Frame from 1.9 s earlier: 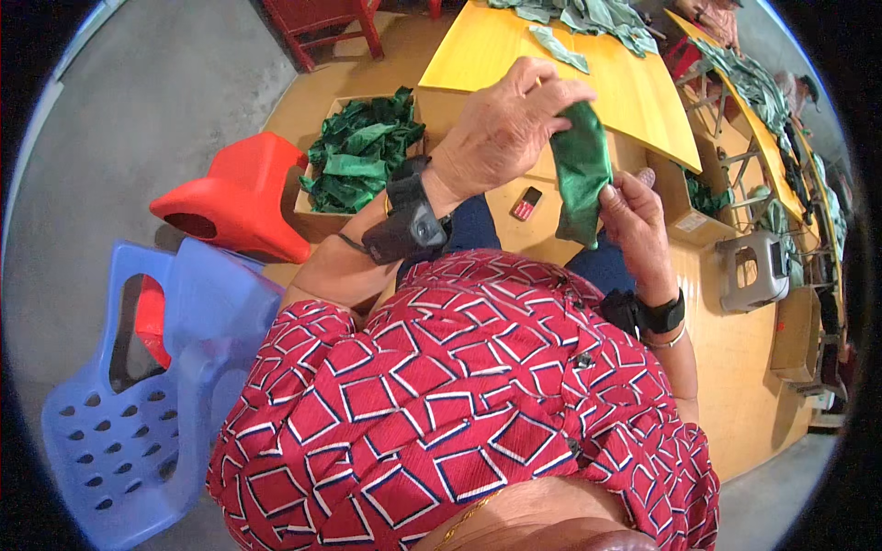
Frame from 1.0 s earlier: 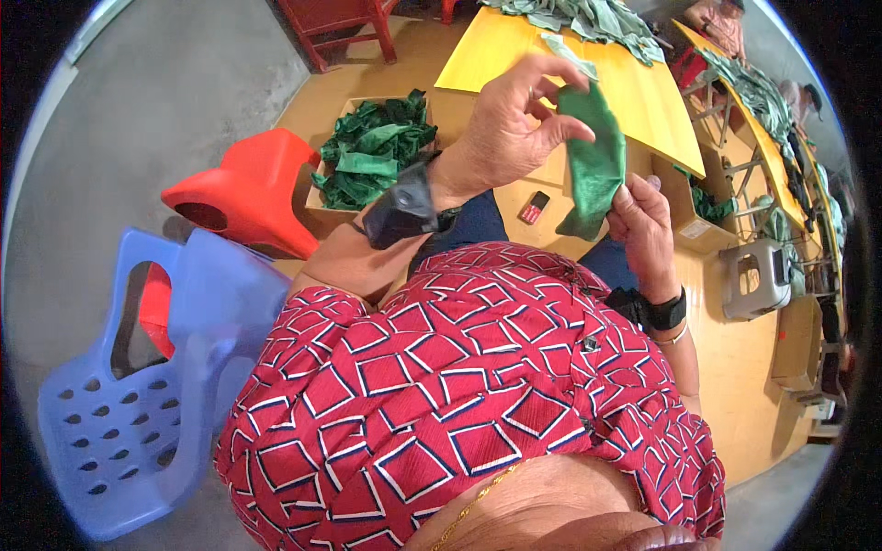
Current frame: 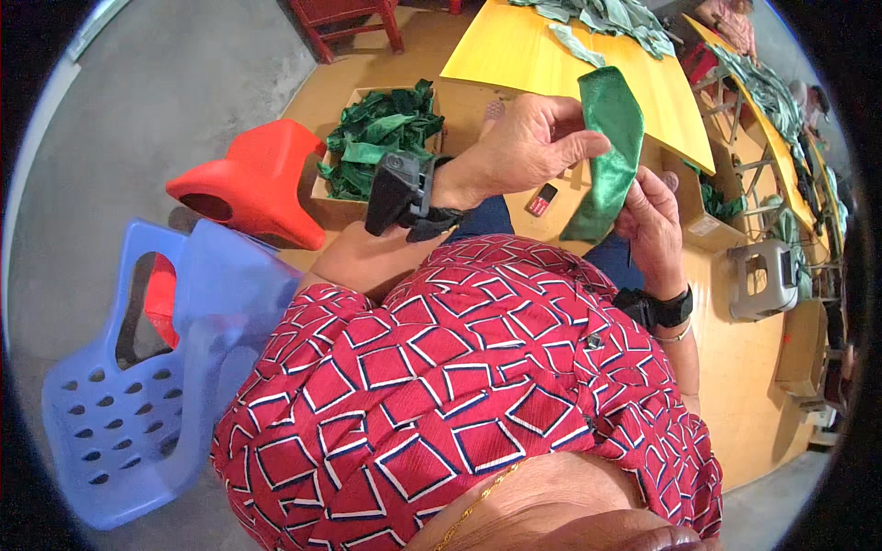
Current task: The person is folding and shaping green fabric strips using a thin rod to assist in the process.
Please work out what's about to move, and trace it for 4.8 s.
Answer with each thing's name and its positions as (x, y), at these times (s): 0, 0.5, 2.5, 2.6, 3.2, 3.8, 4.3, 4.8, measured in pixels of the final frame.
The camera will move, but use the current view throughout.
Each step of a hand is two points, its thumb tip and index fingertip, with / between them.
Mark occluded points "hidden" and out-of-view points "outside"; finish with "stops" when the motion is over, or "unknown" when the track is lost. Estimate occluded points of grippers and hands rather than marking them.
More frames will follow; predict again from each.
shiny dark green fabric strip: (611, 152) (585, 136) (606, 172) (607, 173) (604, 150) (605, 166) (592, 149) (614, 174)
left hand: (599, 138)/(608, 138) (580, 108)/(588, 122) (593, 165)/(599, 153) (591, 163)/(597, 150) (601, 102)/(598, 108) (618, 140)/(611, 146) (588, 89)/(599, 106) (626, 135)/(619, 139)
right hand: (631, 179)/(615, 180) (622, 181)/(617, 187) (619, 188)/(608, 211) (622, 187)/(611, 210) (627, 178)/(629, 195) (618, 181)/(606, 204) (622, 182)/(622, 202) (626, 186)/(616, 188)

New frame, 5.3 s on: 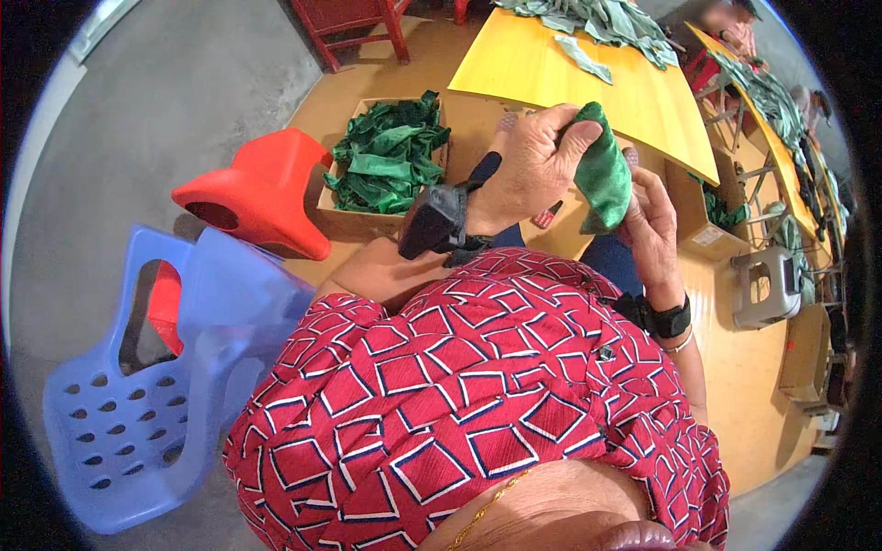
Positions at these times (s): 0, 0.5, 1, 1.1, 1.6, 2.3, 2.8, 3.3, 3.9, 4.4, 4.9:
shiny dark green fabric strip: (604, 169) (609, 177) (611, 178) (615, 179) (614, 181) (635, 183) (633, 196) (604, 179) (607, 173) (617, 174) (609, 167)
left hand: (595, 126)/(596, 140) (601, 149)/(602, 149) (588, 140)/(604, 146) (598, 147)/(601, 147) (605, 151)/(610, 145) (648, 193)/(638, 166) (632, 184)/(622, 184) (627, 156)/(621, 130) (600, 135)/(613, 135) (595, 124)/(605, 131) (597, 127)/(608, 127)
right hand: (630, 191)/(617, 184) (627, 202)/(620, 214) (621, 208)/(622, 215) (622, 208)/(623, 216) (624, 199)/(620, 221) (636, 205)/(614, 207) (634, 205)/(612, 204) (623, 197)/(604, 193) (627, 194)/(629, 192) (628, 202)/(624, 214) (617, 184)/(604, 190)

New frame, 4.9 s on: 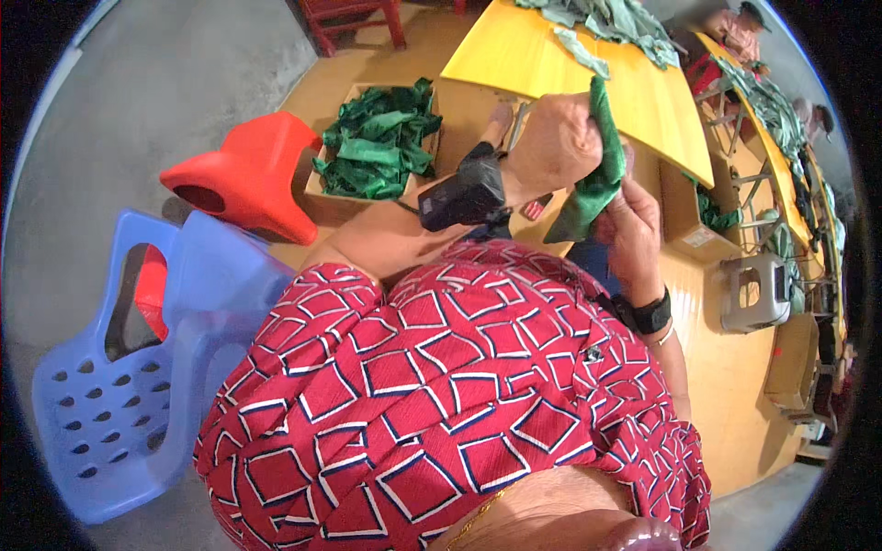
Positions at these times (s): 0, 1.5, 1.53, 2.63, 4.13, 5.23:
shiny dark green fabric strip: (602, 165) (614, 198) (611, 198) (602, 209) (309, 110) (309, 110)
thin black rod: hidden hidden hidden hidden (649, 89) outside
pile of pale green fabric strips: (609, 22) (609, 22) (609, 22) (609, 22) (609, 22) outside
left hand: (592, 124)/(604, 124) (612, 136)/(609, 131) (614, 143)/(611, 141) (625, 142)/(603, 152) (367, 123)/(384, 125) (471, 196)/(467, 184)
right hand: (611, 183)/(597, 188) (610, 202)/(594, 196) (608, 204)/(593, 197) (598, 213)/(583, 200) (659, 113)/(678, 125) outside

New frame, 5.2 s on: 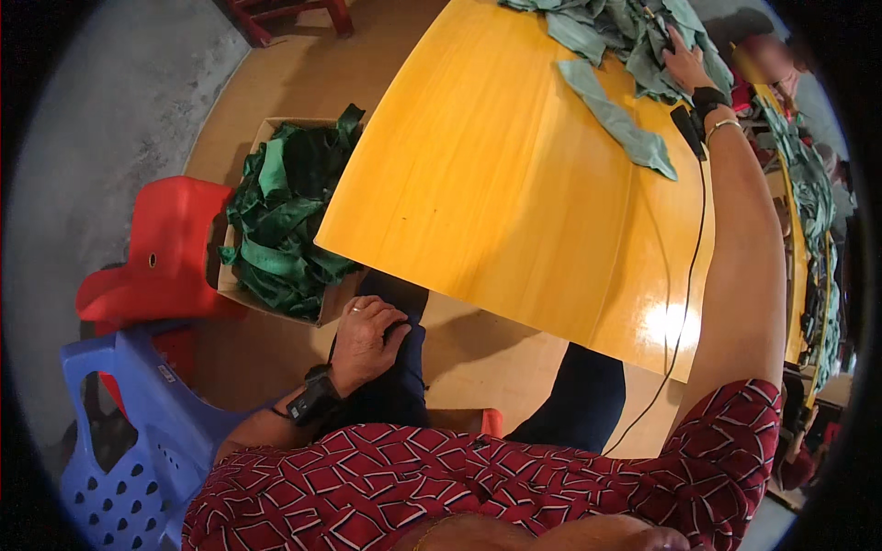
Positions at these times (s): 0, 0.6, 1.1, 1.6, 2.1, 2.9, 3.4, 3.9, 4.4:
thin black rod: (663, 33) (658, 38) (673, 79) (625, 204) (699, 248) (779, 315) (832, 388) outside (573, 535)
pale green inside-out fabric strip: hidden hidden hidden hidden hidden (704, 210) (765, 367) (526, 545) (497, 521)
pile of pale green fabric strips: (627, 34) (618, 42) (630, 21) (659, 43) (666, 122) stops
pale green inside-out fabric strip: (616, 121) (616, 121) (604, 120) (592, 110) hidden hidden hidden hidden hidden
left hand: (403, 328)/(401, 318) (404, 319)/(401, 312) (412, 316)/(409, 313) (416, 317)/(413, 314) (421, 323)/(418, 319) (410, 348)/(414, 341) (447, 404)/(455, 388) outside (512, 539)/(526, 526)
right hand: (663, 46)/(663, 19) (674, 69)/(667, 46) (694, 124)/(691, 92) (648, 213)/(639, 188) (701, 275)/(701, 258) (714, 207)/(713, 203) (819, 369)/(815, 355) (647, 550)/(631, 532) (519, 539)/(521, 507)

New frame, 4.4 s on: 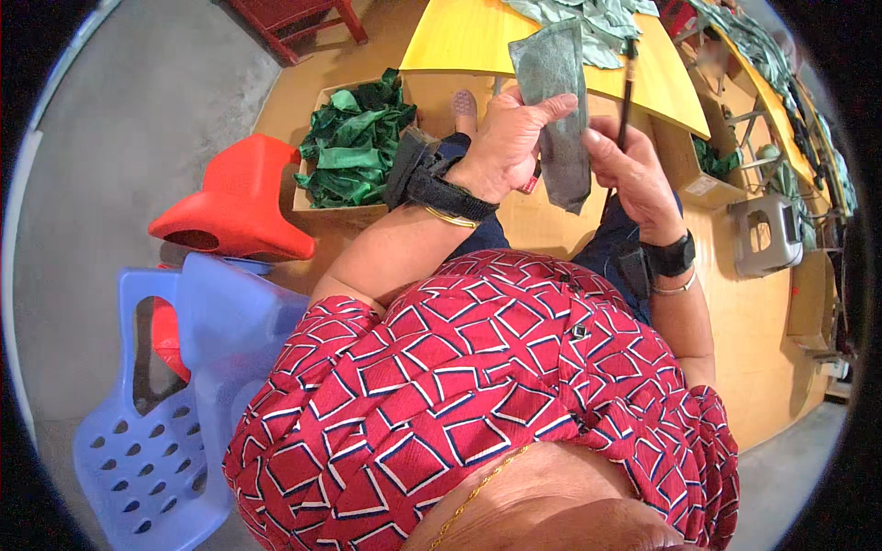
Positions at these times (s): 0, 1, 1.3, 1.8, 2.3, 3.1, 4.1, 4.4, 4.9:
thin black rod: (623, 121) (594, 135) (598, 140) (608, 136) (608, 136) (600, 131) (593, 129) (582, 127) (591, 138)
pale green inside-out fabric strip: (558, 113) (564, 163) (560, 166) (564, 181) (561, 172) (557, 166) (555, 150) (561, 157) (562, 158)
left hand: (569, 100)/(569, 87) (549, 144)/(553, 157) (551, 141)/(555, 151) (555, 139)/(560, 156) (558, 151)/(551, 153) (547, 134)/(543, 136) (547, 132)/(546, 124) (558, 141)/(561, 144) (550, 153)/(547, 147)
right hand: (588, 136)/(577, 131) (556, 156)/(567, 163) (567, 152)/(567, 158) (575, 144)/(576, 154) (576, 138)/(574, 149) (567, 149)/(568, 155) (563, 144)/(570, 139) (575, 139)/(575, 132) (573, 152)/(565, 140)

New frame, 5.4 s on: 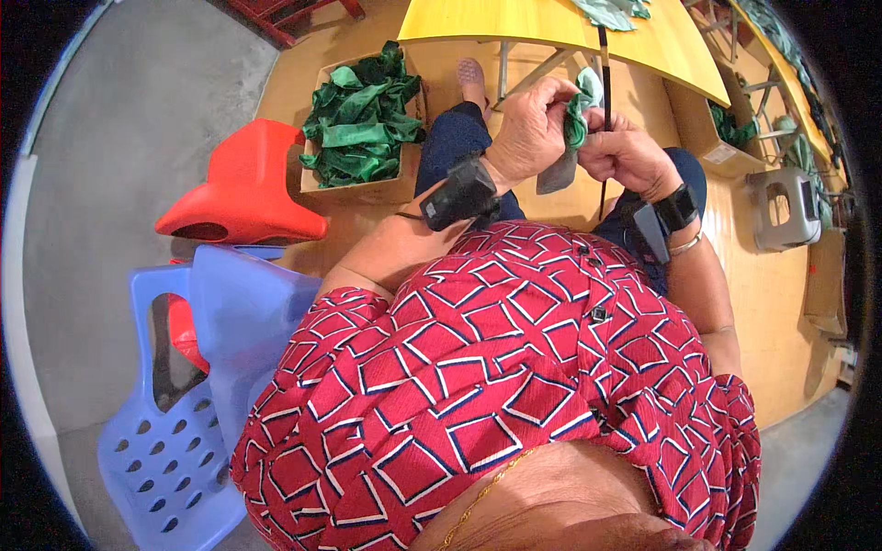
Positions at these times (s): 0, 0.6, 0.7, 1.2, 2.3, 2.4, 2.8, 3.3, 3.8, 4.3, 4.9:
thin black rod: (606, 117) (618, 104) (616, 101) (608, 89) (598, 109) (575, 120) (634, 86) (680, 95) (622, 89) (676, 90) (626, 109)
pale green inside-out fabric strip: (575, 127) (574, 121) (577, 126) (581, 125) (577, 132) (561, 160) (586, 112) (563, 95) (579, 116) (574, 114) (593, 120)
left hand: (563, 106)/(572, 93) (559, 107)/(561, 107) (562, 112)/(565, 112) (581, 106)/(579, 96) (583, 65)/(591, 67) (598, 77)/(605, 81) (589, 111)/(594, 114) (567, 92)/(567, 97) (582, 116)/(589, 116) (569, 103)/(580, 113) (580, 120)/(571, 112)
right hand: (582, 141)/(580, 131) (580, 120)/(581, 118) (587, 120)/(587, 114) (596, 101)/(593, 91) (577, 151)/(570, 148) (575, 175)/(566, 169) (631, 100)/(619, 120) (638, 83)/(628, 85) (614, 111)/(599, 107) (646, 102)/(640, 96) (599, 112)/(592, 117)

